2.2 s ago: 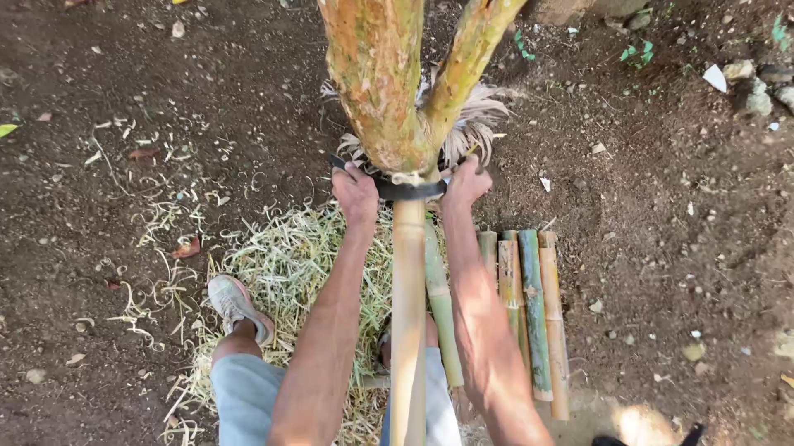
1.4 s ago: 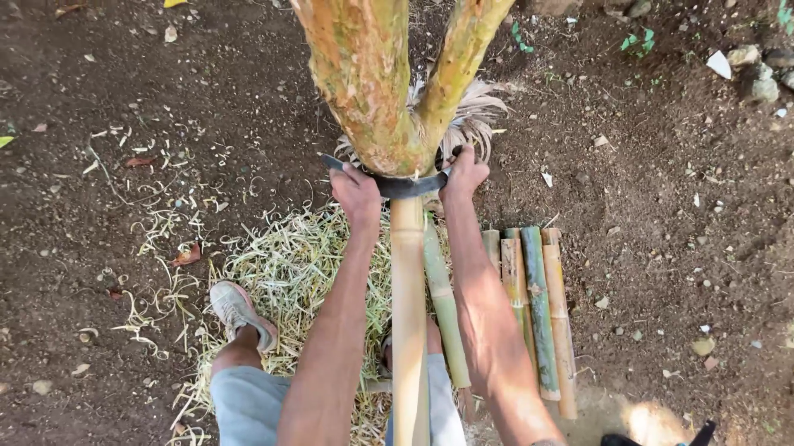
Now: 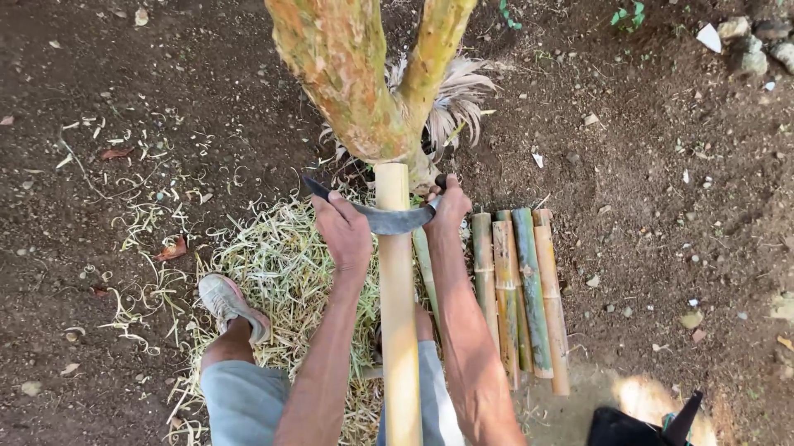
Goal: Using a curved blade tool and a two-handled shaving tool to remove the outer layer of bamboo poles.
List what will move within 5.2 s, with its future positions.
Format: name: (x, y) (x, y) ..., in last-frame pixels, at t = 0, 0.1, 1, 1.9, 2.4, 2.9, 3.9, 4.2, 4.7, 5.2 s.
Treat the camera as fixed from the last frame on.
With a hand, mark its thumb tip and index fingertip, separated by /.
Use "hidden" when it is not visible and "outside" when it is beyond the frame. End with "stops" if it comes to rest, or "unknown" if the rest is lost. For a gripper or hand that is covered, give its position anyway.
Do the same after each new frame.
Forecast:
curved sickle blade: (397, 222) (397, 221) (404, 207) (450, 251) (489, 394) (498, 402) (526, 426) outside outside outside
pale shaved bamboo pole: (398, 310) (398, 310) (398, 310) (405, 315) (433, 332) (453, 341) (494, 335) (462, 374) (443, 405) (479, 396)
left hand: (336, 192)/(340, 198) (337, 193)/(342, 199) (356, 179)/(357, 192) (419, 307)/(396, 290) (434, 339)/(433, 321) (483, 361)/(464, 342) (515, 332)/(491, 304) (435, 265)/(413, 245) (392, 276)/(386, 289) (386, 276)/(382, 258)
right hand: (453, 175)/(443, 182) (452, 171)/(441, 178) (453, 163)/(445, 169) (508, 233)/(501, 232) (540, 423)/(537, 413) unknown

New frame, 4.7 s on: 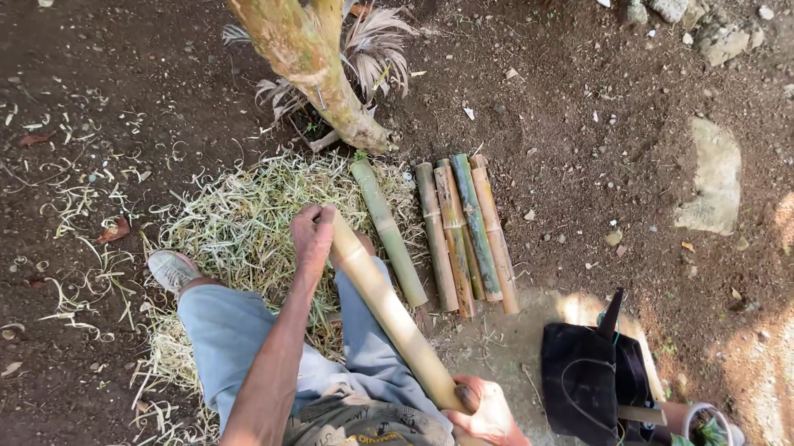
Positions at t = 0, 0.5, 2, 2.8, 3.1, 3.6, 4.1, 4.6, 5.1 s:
curved sickle blade: (466, 398) (488, 395) (461, 287) (472, 225) (467, 183) (456, 177) (487, 196) (520, 380) (692, 358)
pale shaved bamboo pole: (395, 320) (431, 313) (416, 206) stops
yellow-brown bamboo pole: (454, 239) (454, 239) (454, 239) (454, 239) (454, 239) (454, 239) (472, 242) (464, 287) (461, 280)
left hand: (331, 207)/(328, 223) (327, 212)/(322, 197) (379, 253)/(369, 234) (387, 251)/(375, 231) (388, 247)/(376, 229) (393, 246)/(380, 228) (393, 244)/(382, 226) (446, 266)/(455, 252) (446, 272)/(456, 273)
right hand: (447, 413)/(453, 379) (466, 403)/(469, 394) (476, 277)/(483, 288) (471, 234)/(474, 242) (468, 201)/(475, 206) (461, 199)/(468, 193) (497, 234)/(502, 231) (522, 388)/(520, 373) (623, 393)/(627, 394)

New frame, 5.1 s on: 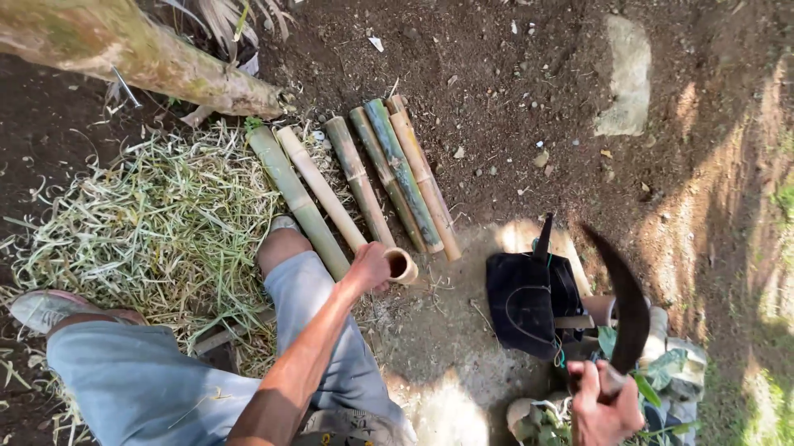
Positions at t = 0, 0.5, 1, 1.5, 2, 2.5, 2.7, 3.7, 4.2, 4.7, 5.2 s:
curved sickle blade: (630, 316) (557, 287) (497, 166) (559, 183) (563, 197) (542, 255) (571, 277) (522, 249) (415, 236) (302, 263) (278, 288)
yellow-brown bamboo pole: (401, 266) (416, 265) (387, 249) (394, 247) (408, 248) (361, 273) (309, 282) (276, 268) (280, 281) (272, 292) (268, 283)
left hand: (382, 263)/(393, 261) (290, 280)/(312, 260) (218, 329)/(225, 303) (137, 269)/(190, 253) (180, 268)/(197, 242) (296, 253)/(311, 238) (291, 275)/(293, 256) (272, 266)/(248, 225) (274, 286)/(263, 262) (281, 303)/(261, 269) (293, 314)/(294, 317)
right hand: (570, 362)/(574, 362) (519, 288)/(509, 289) (509, 210)/(498, 194) (566, 234)/(547, 212) (571, 244)/(562, 221) (516, 290)/(505, 284) (518, 289)/(508, 302) (480, 287)/(471, 290) (409, 290)/(407, 275) (332, 318)/(324, 317) (311, 333)/(300, 337)

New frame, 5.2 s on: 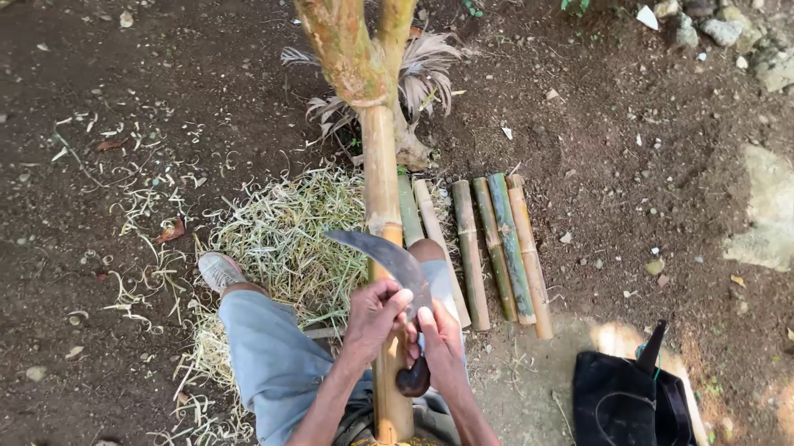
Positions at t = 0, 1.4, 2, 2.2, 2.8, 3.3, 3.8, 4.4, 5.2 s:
curved sickle blade: (403, 269) (390, 278) (407, 218) (402, 191) (404, 212) (404, 234) (496, 282) (573, 335) (522, 302)
yellow-brown bamboo pole: (386, 273) (386, 273) (386, 273) (386, 273) (386, 273) (386, 273) (389, 274) (569, 252) (430, 300)
left hand: (405, 296)/(404, 298) (368, 263)/(366, 234) (381, 200)/(377, 204) (376, 173)/(375, 180) (377, 197)/(367, 226) (379, 220)/(368, 247) (383, 247)/(409, 243) (524, 257)/(521, 223) (440, 294)/(419, 278)
right hand: (419, 313)/(408, 314) (415, 284)/(421, 286) (425, 222)/(429, 238) (420, 195)/(427, 198) (403, 220)/(430, 218) (404, 242)/(429, 242) (498, 297)/(492, 310) (558, 346)/(552, 352) (506, 309)/(499, 313)

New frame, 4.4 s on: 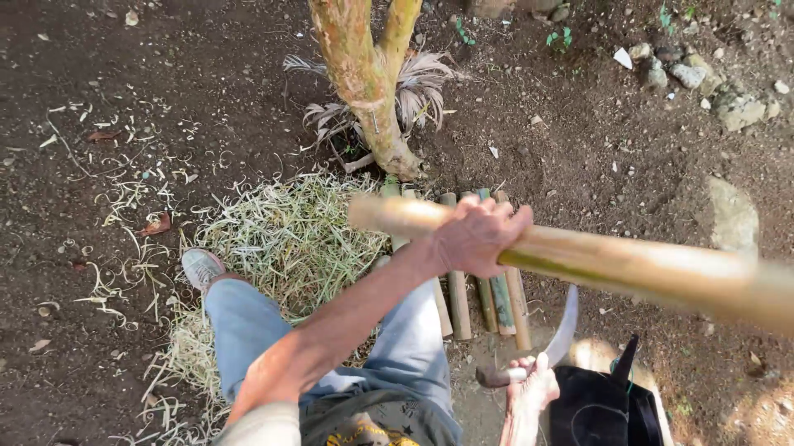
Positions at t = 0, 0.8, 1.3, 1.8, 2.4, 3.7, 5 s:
curved sickle blade: (558, 343) (509, 306) (516, 296) (445, 282) (389, 278) (382, 319) (382, 330)
yellow-brown bamboo pole: (552, 253) (419, 298) (379, 264) (377, 268) (376, 257) stops
left hand: (509, 256)/(507, 224) (429, 291)/(410, 277) (396, 247)/(364, 236) (399, 267)/(363, 244) (355, 257)/(353, 244) (367, 292)/(367, 269) (370, 284)/(369, 263)
right hand: (544, 354)/(537, 360) (493, 311)/(486, 316) (499, 301)/(494, 293) (451, 284)/(435, 282) (415, 287)/(417, 288) (396, 312)/(405, 313) (394, 309)/(403, 317)

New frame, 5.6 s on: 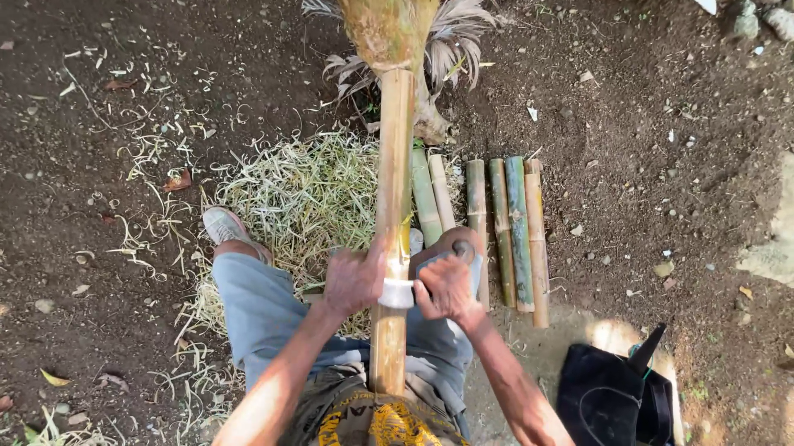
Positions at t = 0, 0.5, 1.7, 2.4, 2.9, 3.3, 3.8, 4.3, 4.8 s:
curved sickle blade: (398, 294) (396, 290) (394, 272) (394, 298) (394, 298) (393, 294) (390, 277) (391, 272) (392, 244)
left hand: (382, 256)/(383, 235) (379, 248)/(382, 238) (373, 237)/(376, 228) (373, 264)/(376, 256) (371, 258)/(375, 250) (371, 251)/(374, 246) (367, 240)/(370, 232) (370, 240)/(373, 233) (373, 207)/(375, 205)
right hand: (417, 283)/(429, 286) (417, 276)/(429, 281) (416, 260)/(426, 265) (416, 287)/(429, 289) (416, 285)/(428, 284) (416, 276)/(428, 276) (412, 265)/(425, 265) (414, 265)/(426, 262) (417, 232)/(426, 234)

